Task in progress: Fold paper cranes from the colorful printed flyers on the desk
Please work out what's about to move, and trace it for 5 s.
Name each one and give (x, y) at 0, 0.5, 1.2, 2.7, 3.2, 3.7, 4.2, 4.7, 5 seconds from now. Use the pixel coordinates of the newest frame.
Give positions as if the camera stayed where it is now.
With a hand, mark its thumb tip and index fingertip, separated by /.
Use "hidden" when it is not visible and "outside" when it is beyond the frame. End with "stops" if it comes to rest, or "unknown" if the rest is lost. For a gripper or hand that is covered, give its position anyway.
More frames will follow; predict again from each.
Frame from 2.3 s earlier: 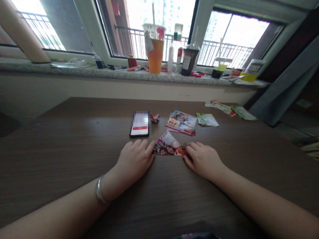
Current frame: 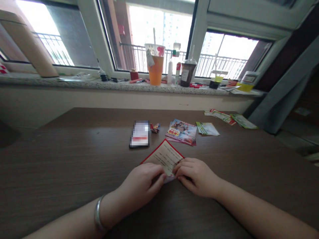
left hand: (164, 176)/(161, 184) (159, 169)/(159, 171) (156, 167)/(155, 170) (155, 177)/(160, 172) (158, 179)/(164, 170) (158, 178)/(161, 172) (163, 183)/(168, 171) (163, 183)/(168, 172) (160, 186)/(168, 174)
right hand: (181, 178)/(177, 181) (182, 173)/(176, 173) (179, 171)/(171, 171) (179, 170)/(170, 170) (178, 170)/(170, 169) (178, 170)/(170, 168) (178, 171)/(170, 169) (176, 178)/(168, 176) (177, 178)/(169, 176)

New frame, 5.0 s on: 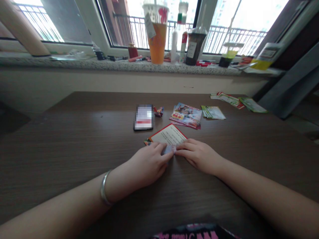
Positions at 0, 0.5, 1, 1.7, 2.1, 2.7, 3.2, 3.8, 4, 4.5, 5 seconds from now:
left hand: (166, 162)/(173, 152) (165, 164)/(172, 154) (167, 164)/(174, 155) (168, 164)/(173, 156) (168, 164)/(173, 157) (171, 163)/(177, 153) (163, 159)/(170, 155) (157, 158)/(161, 159) (158, 159)/(161, 158) (165, 161)/(168, 155) (167, 166)/(174, 153)
right hand: (183, 156)/(174, 154) (182, 156)/(175, 154) (189, 153)/(185, 152) (198, 149)/(198, 151) (202, 144)/(201, 145) (186, 156)/(179, 154) (186, 156)/(179, 154) (187, 156)/(181, 154) (188, 155)/(183, 154) (191, 150)/(195, 152) (193, 145)/(192, 147)

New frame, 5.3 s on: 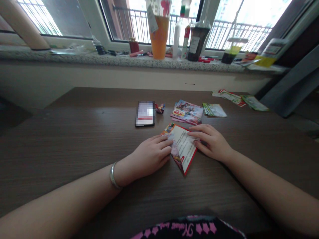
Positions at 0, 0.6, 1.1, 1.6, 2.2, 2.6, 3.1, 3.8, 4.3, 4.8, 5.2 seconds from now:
colorful square flyer with red-bordered white back: (180, 144) (177, 147) (178, 145) (184, 144) (185, 143) (186, 141) (187, 140) (188, 140) stops
left hand: (170, 158)/(172, 152) (170, 155)/(170, 150) (170, 157)/(176, 142) (172, 161)/(180, 146) (172, 155)/(180, 144) (171, 154)/(180, 153) (171, 155)/(180, 152) (171, 157)/(180, 153) (173, 165)/(185, 152) (173, 161)/(181, 155) (173, 160)/(181, 155)
right hand: (195, 142)/(188, 135) (193, 155)/(186, 149) (191, 159)/(186, 157) (189, 154)/(189, 156) (187, 146)/(189, 146) (190, 142)/(192, 142) (192, 141)/(194, 141) (193, 141)/(195, 141) (186, 149)/(187, 147) (186, 145)/(189, 146) (186, 145)/(190, 145)

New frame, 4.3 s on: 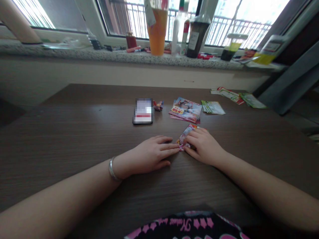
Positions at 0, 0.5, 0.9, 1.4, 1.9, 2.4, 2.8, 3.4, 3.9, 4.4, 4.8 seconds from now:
colorful square flyer with red-bordered white back: (188, 137) (187, 139) (187, 139) (189, 138) (188, 138) (188, 138) (188, 139) (188, 139) (183, 137) (175, 135) (174, 135)
left hand: (170, 163)/(182, 151) (170, 159)/(178, 153) (170, 158)/(178, 153) (173, 158)/(182, 152) (173, 158)/(180, 153) (168, 157)/(173, 155) (167, 155)/(172, 156) (163, 154)/(171, 159) (169, 155)/(176, 154) (173, 157)/(172, 155) (173, 157)/(177, 153)
right hand: (183, 147)/(185, 145) (183, 143)/(186, 144) (184, 143)/(187, 143) (182, 143)/(187, 143) (181, 142)/(186, 144) (182, 142)/(187, 144) (182, 143)/(187, 145) (184, 146)/(188, 146) (181, 152)/(180, 143) (182, 147)/(174, 141) (182, 147)/(179, 145)

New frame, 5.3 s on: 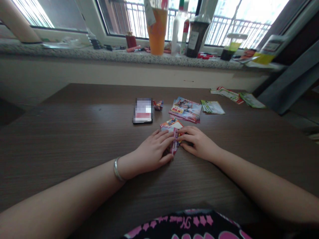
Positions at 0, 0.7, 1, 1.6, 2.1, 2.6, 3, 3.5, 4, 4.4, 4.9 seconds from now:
colorful square flyer with red-bordered white back: (173, 134) (173, 134) (172, 134) (172, 135) (172, 136) (172, 136) (172, 135) (172, 137) (172, 137) (173, 141) (173, 141)
left hand: (174, 157)/(177, 140) (175, 157)/(176, 138) (175, 158)/(176, 139) (174, 159)/(176, 140) (174, 162)/(175, 140) (173, 164)/(175, 139) (174, 165)/(175, 138) unknown
right hand: (182, 145)/(177, 142) (181, 154)/(177, 153) (183, 148)/(180, 147) (184, 141)/(183, 137) (184, 138)/(185, 133) (180, 156)/(178, 153) (181, 169)/(173, 165) (185, 142)/(182, 140) (186, 139)/(183, 133) (184, 140)/(181, 130) (182, 144)/(177, 128)

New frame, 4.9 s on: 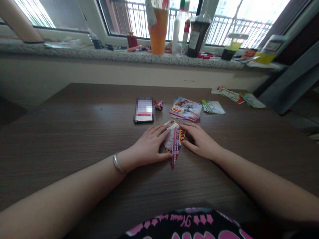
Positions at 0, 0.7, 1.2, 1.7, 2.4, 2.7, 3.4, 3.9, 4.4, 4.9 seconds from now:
colorful square flyer with red-bordered white back: (174, 139) (176, 142) (176, 144) (176, 143) (175, 144) (175, 144) (173, 136) (176, 132) stops
left hand: (174, 157)/(172, 130) (173, 157)/(171, 130) (165, 136)/(166, 120) (168, 146)/(170, 143) (161, 147)/(163, 144) (157, 148)/(159, 146) (157, 150)/(160, 144) (159, 136)/(157, 130) (163, 140)/(174, 139) (164, 140)/(163, 140)
right hand: (183, 142)/(178, 126) (186, 143)/(182, 134) (186, 149)/(178, 138) (187, 148)/(179, 136) (191, 154)/(182, 142) (191, 153)/(183, 142) (193, 143)/(188, 144) (192, 138)/(188, 129) (188, 139)/(186, 135) (191, 139)/(186, 135)

